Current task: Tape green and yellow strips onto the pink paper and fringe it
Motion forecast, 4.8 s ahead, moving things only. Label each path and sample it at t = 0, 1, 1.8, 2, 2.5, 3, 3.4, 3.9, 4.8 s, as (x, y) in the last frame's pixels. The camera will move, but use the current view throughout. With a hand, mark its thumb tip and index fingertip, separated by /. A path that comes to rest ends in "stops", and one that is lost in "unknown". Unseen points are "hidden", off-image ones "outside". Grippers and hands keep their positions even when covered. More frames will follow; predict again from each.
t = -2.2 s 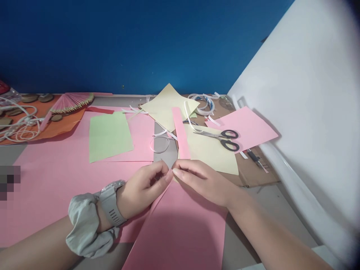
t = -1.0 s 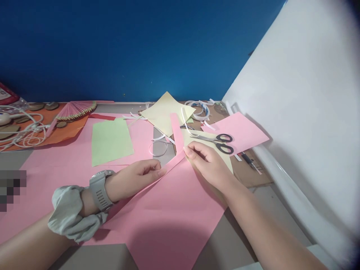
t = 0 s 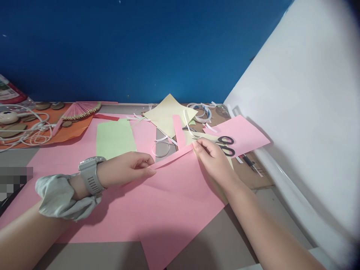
pink paper sheet with green and yellow edge strips: (175, 195) (168, 209) (155, 230) (156, 232) (164, 222) (170, 207) (172, 198) (174, 196) (169, 205)
left hand: (157, 173)/(148, 175) (165, 172)/(156, 177) (166, 167)/(150, 176) (167, 172)/(154, 183) (170, 177)/(157, 185) (161, 179)/(151, 182) (160, 175)/(142, 173) (159, 162)/(151, 170) (163, 171)/(152, 175)
right hand: (195, 142)/(201, 154) (182, 150)/(189, 162) (172, 171)/(180, 180) (170, 173)/(181, 181) (177, 161)/(192, 171) (187, 150)/(200, 161) (192, 144)/(204, 156) (196, 142)/(208, 155) (186, 149)/(196, 162)

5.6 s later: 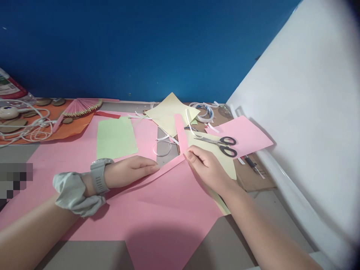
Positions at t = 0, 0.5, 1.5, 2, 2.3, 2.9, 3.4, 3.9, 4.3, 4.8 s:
pink paper sheet with green and yellow edge strips: (168, 207) (165, 225) (175, 212) (178, 199) (179, 192) (177, 190) (181, 190) (181, 190) (181, 189) (160, 222)
left hand: (160, 166)/(151, 180) (167, 181)/(154, 183) (152, 194)/(137, 190) (153, 179)/(140, 178) (153, 167)/(145, 169) (153, 164)/(138, 165) (153, 167)/(137, 167) (154, 168)/(137, 168) (149, 167)/(131, 165) (170, 167)/(169, 174)
right hand: (186, 152)/(196, 165) (175, 163)/(188, 175) (188, 153)/(196, 165) (195, 146)/(201, 158) (202, 140)/(205, 152) (200, 138)/(205, 150) (204, 137)/(211, 149) (205, 136)/(211, 148) (206, 136)/(211, 148) (173, 162)/(183, 173)

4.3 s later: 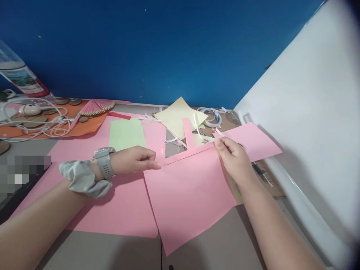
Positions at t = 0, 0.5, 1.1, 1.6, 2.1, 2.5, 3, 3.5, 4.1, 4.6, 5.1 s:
pink paper sheet with green and yellow edge strips: (190, 191) (170, 220) (172, 216) (182, 200) (189, 184) (195, 163) (166, 214) (165, 213) (162, 216) (168, 217) (179, 205)
left hand: (159, 167)/(142, 164) (179, 168)/(178, 176) (173, 173)/(172, 178) (165, 167)/(163, 173) (156, 156)/(151, 161) (141, 135)/(140, 142) (176, 170)/(171, 179) (173, 168)/(166, 177) (173, 171)/(170, 180) (169, 174)/(168, 180) (167, 173)/(167, 178)
right hand: (216, 140)/(220, 152) (183, 163)/(192, 175) (186, 162)/(191, 173) (208, 148)/(208, 156) (222, 139)/(222, 147) (235, 136)/(232, 142) (182, 164)/(182, 173) (186, 167)/(182, 172) (184, 167)/(186, 175) (185, 164)/(189, 176) (201, 152)/(205, 164)

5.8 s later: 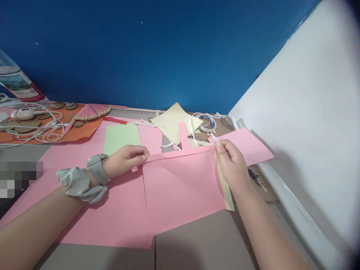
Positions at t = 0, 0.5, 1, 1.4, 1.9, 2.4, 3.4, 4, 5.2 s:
pink paper sheet with green and yellow edge strips: (184, 186) (184, 176) (178, 177) (175, 177) (175, 182) (169, 188) (159, 222) (151, 213) (153, 222)
left hand: (150, 158)/(144, 165) (152, 154)/(145, 132) (149, 147)/(152, 142) (148, 145)/(150, 142) (153, 153)/(151, 146) (151, 148)/(148, 154) (168, 174)/(164, 169) (157, 159)/(159, 160) (178, 176)/(178, 175)

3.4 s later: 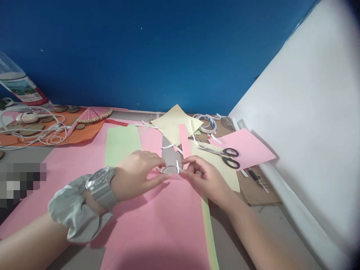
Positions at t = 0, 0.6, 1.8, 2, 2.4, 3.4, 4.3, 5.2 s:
pink paper sheet with green and yellow edge strips: (159, 224) (151, 215) (153, 223) (155, 224) (158, 219) (165, 192) (159, 210) (137, 229)
left hand: (168, 175)/(164, 170) (157, 160)/(159, 161) (177, 177)/(178, 176) (178, 175)/(173, 189) (179, 179)/(177, 170) (141, 141)/(128, 150) (172, 170)/(166, 175) (170, 179)/(168, 190)
right hand: (183, 170)/(182, 164) (183, 170)/(187, 180) (182, 171)/(185, 179) (181, 173)/(184, 173) (189, 169)/(192, 175) (207, 152)/(207, 157) (197, 161)/(199, 166) (179, 177)/(182, 190)

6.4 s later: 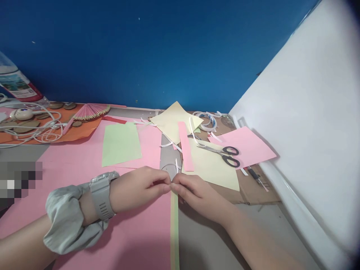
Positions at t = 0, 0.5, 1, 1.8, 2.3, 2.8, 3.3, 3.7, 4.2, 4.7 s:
pink paper sheet with green and yellow edge strips: (125, 232) (136, 225) (137, 217) (159, 203) (163, 196) (147, 223) (147, 223) (148, 223) (150, 222) (168, 207)
left hand: (169, 184)/(160, 193) (161, 177)/(151, 184) (139, 175)/(131, 179) (131, 166)/(122, 170) (127, 155)/(119, 162) (171, 171)/(168, 174) (167, 174)/(170, 180) (167, 173)/(167, 181) (165, 173)/(167, 179) (160, 164)/(162, 170)
right hand: (173, 183)/(181, 196) (183, 172)/(193, 186) (185, 170)/(196, 183) (199, 155)/(209, 167) (203, 154)/(209, 165) (181, 169)/(180, 177) (180, 173)/(174, 178) (184, 171)/(179, 174) (182, 171)/(182, 179) (199, 159)/(196, 163)

